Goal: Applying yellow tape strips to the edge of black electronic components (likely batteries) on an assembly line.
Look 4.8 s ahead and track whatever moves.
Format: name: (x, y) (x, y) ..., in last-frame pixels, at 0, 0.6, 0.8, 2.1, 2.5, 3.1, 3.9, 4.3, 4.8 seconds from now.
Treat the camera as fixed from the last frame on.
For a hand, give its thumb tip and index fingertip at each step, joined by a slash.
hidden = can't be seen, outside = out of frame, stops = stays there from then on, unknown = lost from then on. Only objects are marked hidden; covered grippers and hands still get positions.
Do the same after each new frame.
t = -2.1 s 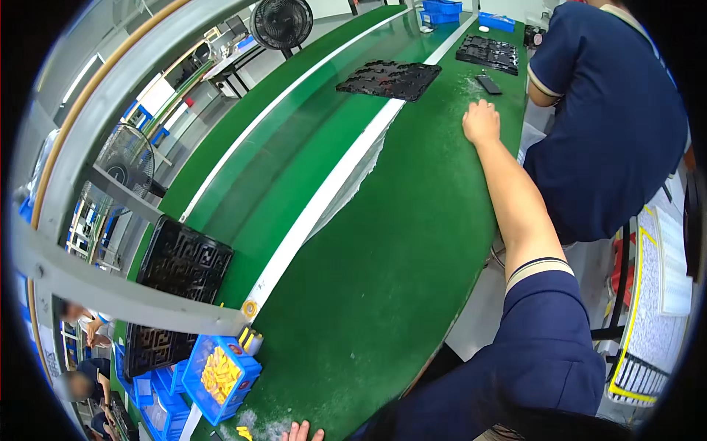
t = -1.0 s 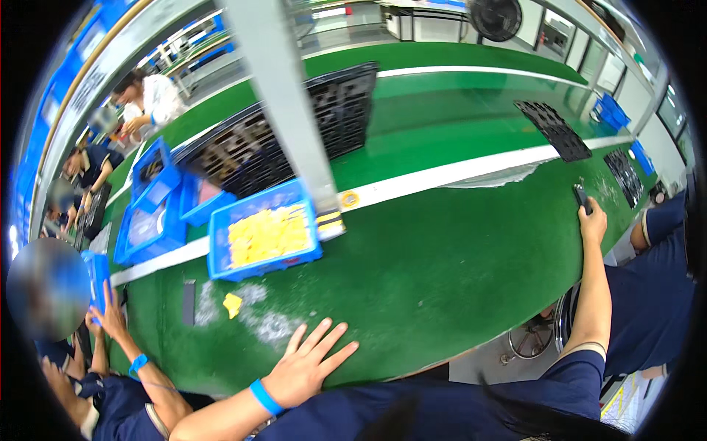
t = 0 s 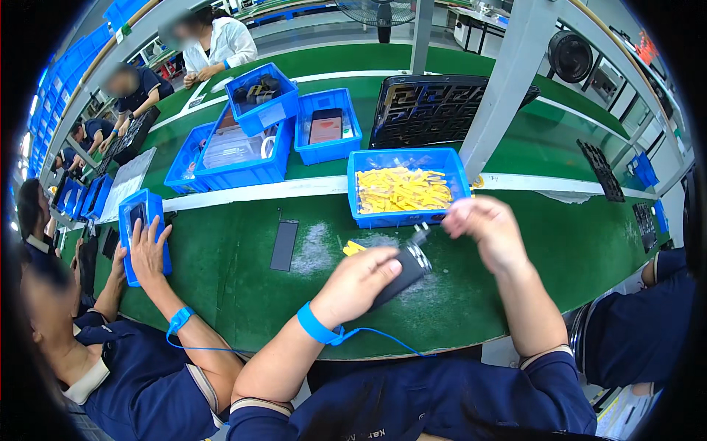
black flat battery: (398, 276) (395, 300) stops
left hand: (400, 266)/(401, 260) (394, 255)/(390, 243) (319, 174)/(320, 167) (318, 135)/(330, 109) (310, 142)/(320, 114) unknown
right hand: (460, 213)/(449, 212) (481, 190)/(485, 184) (478, 191)/(482, 189) (509, 214)/(507, 202) (511, 221)/(508, 207) (497, 230)/(494, 215) (495, 232)/(492, 218) (490, 236)/(487, 221) (490, 236)/(487, 222)

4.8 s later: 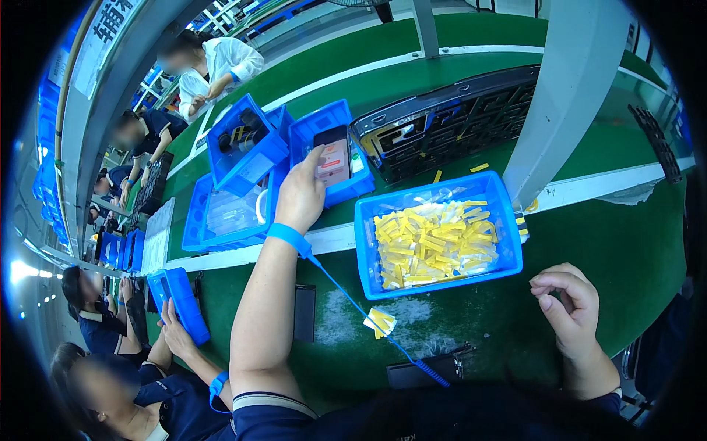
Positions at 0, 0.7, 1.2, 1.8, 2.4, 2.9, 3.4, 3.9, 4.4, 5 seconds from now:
black flat battery: (422, 373) (422, 373) (422, 373) (422, 373) (422, 373) (422, 373) (422, 373) (436, 367) (420, 356) (420, 359)
small blue bin of tape rolls: (245, 143) (276, 129) (314, 130) (315, 141) stops
piece of yellow and black tape strips: (521, 227) (521, 227) (521, 227) (512, 211) (505, 211) (433, 305) (454, 287) (450, 308) (443, 322) (439, 328)
left hand: (313, 178)/(320, 146) (272, 169)/(264, 156) (308, 183)/(305, 166) (407, 336)/(413, 315) (396, 298)/(399, 284) (416, 319)/(407, 296) (369, 298)/(366, 290) (443, 365)/(440, 347) (427, 333)/(426, 313) (427, 335)/(422, 309)
right hand: (540, 299)/(538, 280) (537, 299)/(535, 283) (538, 297)/(536, 283) (510, 212)/(523, 213) (514, 210)/(510, 207) (435, 307)/(435, 293) (457, 293)/(456, 277) (457, 316)/(458, 302) (451, 324)/(448, 313) (449, 326)/(446, 322)

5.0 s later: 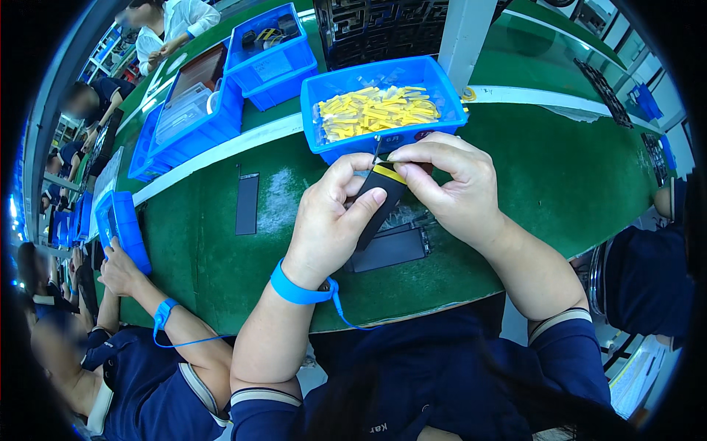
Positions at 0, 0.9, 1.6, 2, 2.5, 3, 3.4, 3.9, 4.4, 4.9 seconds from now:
black flat battery: (377, 205) (373, 201) (376, 196) (377, 193) (364, 187) (372, 192) (248, 193) (241, 205) stops
piece of yellow and black tape strips: (392, 171) hidden (387, 165) (393, 164) (378, 162) (393, 166) (386, 173) (380, 186) (367, 184) (393, 161)
left hand: (380, 193)/(371, 164) (372, 185)/(366, 168) (377, 185)/(370, 163) (380, 188)/(374, 165) (366, 179)/(358, 158) (373, 187)/(367, 164) (246, 174)/(235, 165) (369, 191)/(369, 167) (352, 178)/(347, 161) (313, 191)/(310, 176)
right hand: (402, 166)/(398, 157) (418, 159)/(421, 147) (410, 170)/(413, 161) (405, 173)/(411, 162) (398, 171)/(403, 162) (397, 174)/(406, 166) (398, 184)/(405, 176) (388, 198)/(393, 191) (384, 178)/(387, 173) (399, 162)/(398, 153)

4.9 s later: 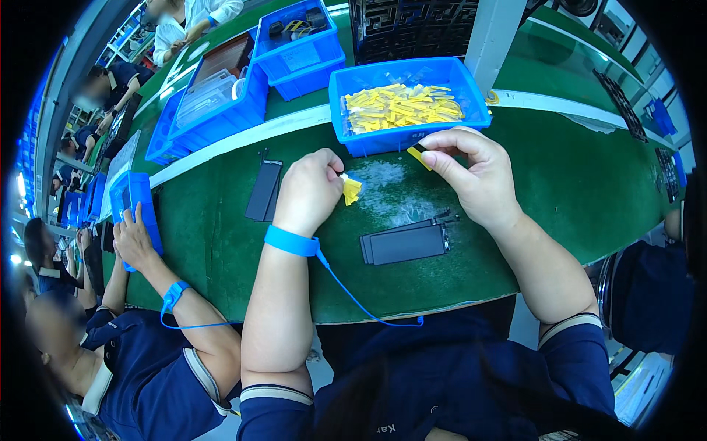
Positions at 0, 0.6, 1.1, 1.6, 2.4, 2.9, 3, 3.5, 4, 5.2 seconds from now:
black flat battery: (408, 245) (416, 227) (403, 200) (404, 201) (398, 199) (399, 197) (395, 196) (394, 185) (406, 197) (265, 192)
piece of yellow and black tape strips: (420, 155) (427, 148) (416, 169) (415, 167) (408, 160) (407, 160) (407, 160) (406, 159) (412, 162) (399, 180)
left hand: (335, 183)/(334, 168) (424, 230)/(423, 211) (407, 186)/(399, 165) (406, 188)/(400, 166) (404, 179)/(394, 157) (401, 179)/(394, 159) (401, 175)/(391, 156) (399, 172)/(392, 145) (411, 182)/(404, 161) (334, 157)/(322, 136)
right hand: (425, 157)/(425, 149) (438, 153)/(437, 142) (425, 165)/(422, 157) (425, 168)/(426, 161) (418, 174)/(425, 160) (437, 150)/(441, 142) (427, 168)/(430, 157) (421, 179)/(424, 171) (430, 168)/(434, 159) (414, 186)/(419, 182)

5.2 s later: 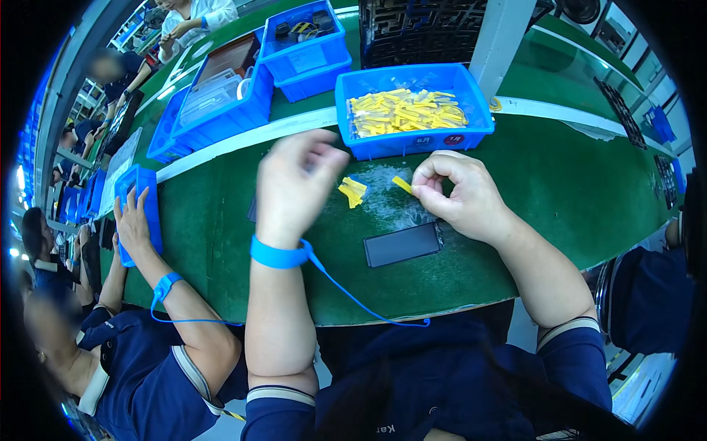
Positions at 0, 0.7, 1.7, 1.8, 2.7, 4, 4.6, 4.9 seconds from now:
black flat battery: (402, 245) (402, 245) (402, 245) (402, 245) (402, 245) (407, 201) stops
piece of yellow and black tape strips: (404, 185) (405, 202) hidden hidden hidden hidden hidden hidden
piece of yellow and black tape strips: hidden hidden (493, 108) (491, 108) (420, 167) (423, 166) (421, 169) (433, 168)
left hand: (340, 161)/(328, 139) (404, 191)/(401, 188) (367, 169)/(364, 167) (368, 168)/(365, 167) (404, 172)/(395, 151) (410, 187)/(407, 169) stops
right hand: (419, 191)/(423, 188) (411, 204)/(414, 199) (485, 107)/(494, 118) (482, 109)/(491, 119) (423, 156)/(419, 147) (434, 163)/(430, 152) (434, 165)/(428, 156) (425, 172)/(429, 163)

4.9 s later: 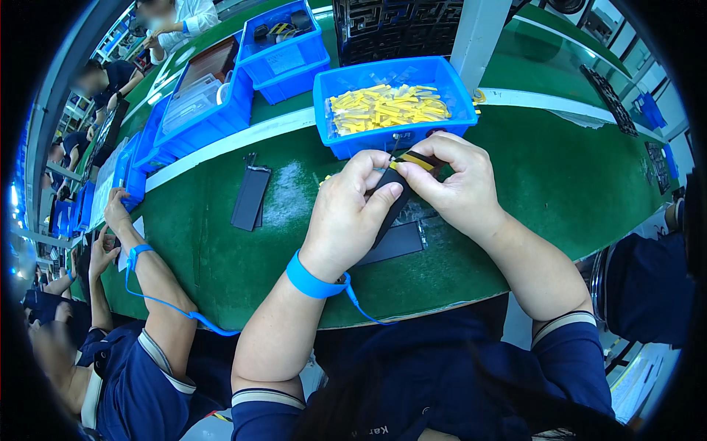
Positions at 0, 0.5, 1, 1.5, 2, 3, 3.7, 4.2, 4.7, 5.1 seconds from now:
black flat battery: (390, 201) (386, 202) (386, 196) (388, 195) (388, 191) (248, 201) stops
black flat battery: (390, 243) (390, 243) (390, 243) (390, 243) (390, 243) (390, 243) (399, 241) (390, 204) (390, 206) (381, 204)
piece of yellow and black tape strips: (413, 162) (389, 163) (387, 158) (394, 162) (407, 166) (391, 185) (403, 159) (407, 173) (402, 172) (392, 164)
left hand: (393, 187)/(385, 168) (391, 178)/(383, 159) (388, 174)/(383, 155) (390, 180)/(387, 157) (389, 181)/(382, 161) (382, 182)/(382, 159) (410, 251)/(406, 223) (391, 187)/(390, 171) (391, 190)/(388, 173) (385, 179)/(377, 161)
right hand: (405, 167)/(410, 158) (413, 170)/(412, 161) (413, 176)/(412, 167) (418, 172)/(421, 161) (411, 175)/(420, 165) (402, 180)/(403, 171) (413, 160)/(413, 154) (411, 168)/(409, 159) stops

